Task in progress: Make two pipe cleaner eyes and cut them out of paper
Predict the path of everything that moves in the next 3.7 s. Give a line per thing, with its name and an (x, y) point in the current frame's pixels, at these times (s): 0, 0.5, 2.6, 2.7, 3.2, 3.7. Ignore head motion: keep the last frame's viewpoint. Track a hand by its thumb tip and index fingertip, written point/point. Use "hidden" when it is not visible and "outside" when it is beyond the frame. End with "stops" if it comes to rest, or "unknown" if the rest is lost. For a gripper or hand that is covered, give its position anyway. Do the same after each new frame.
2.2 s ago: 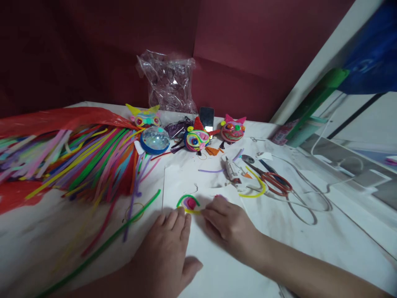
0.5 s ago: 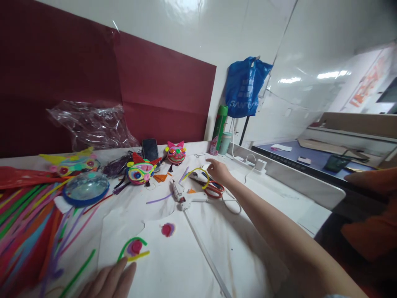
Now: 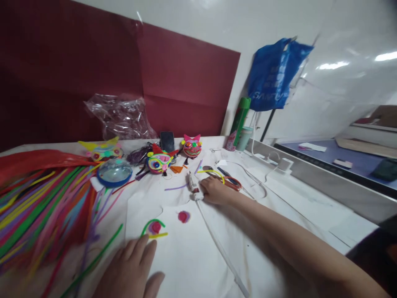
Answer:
white hot glue gun: (195, 187) (190, 194) (193, 209) (191, 217) (181, 235) (177, 236)
short yellow pipe cleaner: (158, 236) (166, 254) stops
purple pipe cleaner: (176, 188) (162, 216) (65, 183) stops
long curved yellow pipe cleaner: (215, 173) (187, 220) (192, 199) stops
left hand: (152, 266)/(158, 244) (159, 272)/(159, 253) (171, 289)/(168, 262) (171, 288)/(167, 259) (174, 288)/(167, 262) (175, 289)/(167, 263)
right hand: (206, 195)/(202, 192) (191, 206)/(189, 211) (191, 222)/(186, 224) (190, 228)/(184, 229) (177, 250)/(169, 240) (176, 249)/(166, 239)

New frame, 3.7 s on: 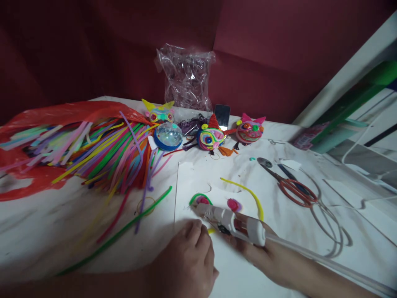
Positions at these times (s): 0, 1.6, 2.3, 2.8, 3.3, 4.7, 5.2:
white hot glue gun: (231, 222) (245, 218) (245, 225) (246, 225) (245, 223) (253, 219) (259, 217)
right hand: (230, 236)/(216, 218) (244, 233)/(234, 225) (246, 237)/(243, 242) (248, 238)/(246, 242) (244, 234)/(242, 238) (252, 235)/(253, 242) (259, 235)/(259, 242)

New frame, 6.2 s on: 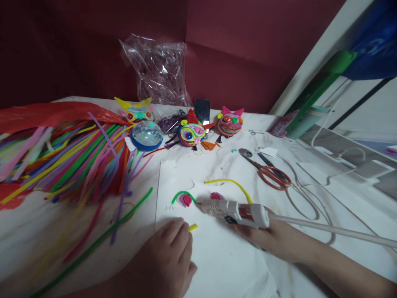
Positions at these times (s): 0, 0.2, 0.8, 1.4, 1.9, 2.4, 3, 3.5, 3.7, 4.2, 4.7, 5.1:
white hot glue gun: (236, 212) (236, 212) (236, 212) (260, 196) (221, 215) (209, 213) (261, 159) (242, 164) stops
short yellow pipe cleaner: (193, 227) (193, 227) (193, 227) (193, 227) (193, 227) (193, 227) (193, 227) (193, 227) (185, 235) (190, 231) (195, 217) (185, 215)
long curved yellow pipe cleaner: (234, 181) (234, 181) (234, 181) (234, 181) (234, 181) (234, 181) (233, 179) (248, 159) (247, 178) stops
left hand: (196, 260)/(194, 237) (197, 260)/(194, 238) (197, 260)/(194, 238) (196, 264)/(193, 236) (195, 265)/(192, 241) (197, 267)/(192, 240) (195, 262)/(193, 238) (166, 208)/(166, 220) (169, 231)/(169, 237) (175, 227)/(185, 233) (188, 271)/(197, 271) (184, 252)/(189, 241)
right hand: (237, 224)/(235, 229) (237, 225)/(236, 231) (237, 226)/(234, 230) (257, 212)/(249, 222) (219, 229)/(216, 231) (210, 226)/(211, 230) (250, 171)/(246, 171) (256, 174)/(246, 166) (250, 179)/(240, 178) (189, 233)/(200, 236) (205, 221)/(206, 228) (194, 218)/(198, 229)

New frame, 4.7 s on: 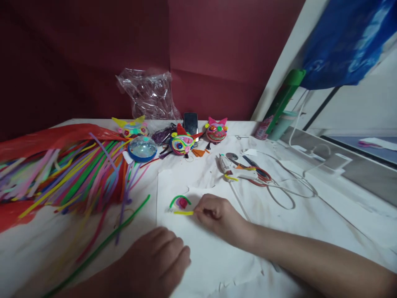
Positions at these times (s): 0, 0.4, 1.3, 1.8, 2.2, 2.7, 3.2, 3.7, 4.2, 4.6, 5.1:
short yellow pipe cleaner: (184, 213) (177, 214) (174, 213) (175, 213) (176, 212) (178, 211) (181, 210) stops
left hand: (178, 252)/(187, 254) (178, 245)/(182, 235) (175, 247)/(176, 237) (175, 245)/(176, 232) (175, 246)/(176, 234) (178, 248)/(179, 223) (186, 242)/(182, 223) (184, 241)/(184, 221) stops
right hand: (194, 216)/(195, 223) (186, 216)/(190, 225) (186, 217)/(188, 225) (185, 215)/(189, 225) (185, 213)/(187, 221) (188, 210)/(187, 215) (193, 208)/(195, 214) (195, 216)/(190, 215) (194, 215)/(191, 217) (195, 215)/(190, 216) (194, 213)/(189, 215)

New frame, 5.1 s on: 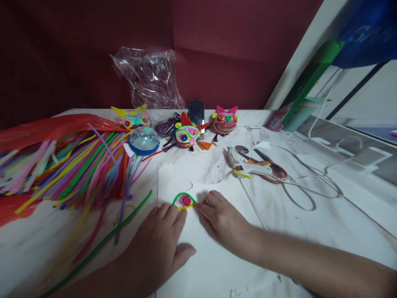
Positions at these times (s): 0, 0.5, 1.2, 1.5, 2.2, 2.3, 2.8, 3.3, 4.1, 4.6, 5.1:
short yellow pipe cleaner: (185, 208) (185, 208) (184, 208) (183, 208) (183, 207) (186, 207) (185, 207) (184, 206) (184, 206) (194, 202) (189, 204)
left hand: (187, 242)/(189, 217) (184, 245)/(185, 218) (184, 249)/(182, 223) (181, 245)/(180, 231) (166, 211)/(176, 209) (174, 218)/(185, 213) (178, 224)/(181, 221) (177, 221)/(175, 227) (172, 204)/(175, 201) (189, 198)/(191, 198) (194, 198)/(194, 201)
right hand: (199, 212)/(193, 213) (199, 212)/(194, 213) (198, 213)/(192, 211) (199, 213)/(193, 212) (200, 213)/(193, 212) (200, 213)/(194, 213) (202, 210)/(197, 211) (203, 210)/(199, 211) (212, 209)/(207, 216) (211, 215)/(209, 221) (211, 217)/(210, 222)

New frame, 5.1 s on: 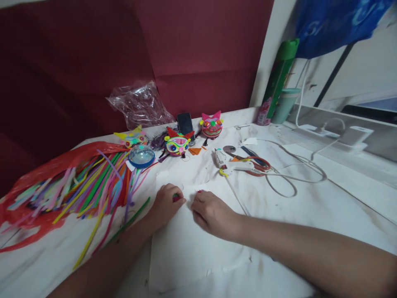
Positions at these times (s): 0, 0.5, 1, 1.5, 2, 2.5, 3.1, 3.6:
left hand: (183, 199)/(182, 201) (165, 189)/(165, 195) (168, 202)/(170, 205) (170, 203)/(172, 208) (171, 207)/(174, 209) (173, 206)/(175, 210) (164, 201)/(168, 203) (164, 203)/(166, 207)
right hand: (196, 213)/(196, 217) (192, 213)/(188, 210) (191, 210)/(186, 209) (187, 215)/(180, 208) (190, 212)/(181, 208) (189, 213)/(179, 208) (192, 208)/(184, 208) (191, 207)/(187, 211)

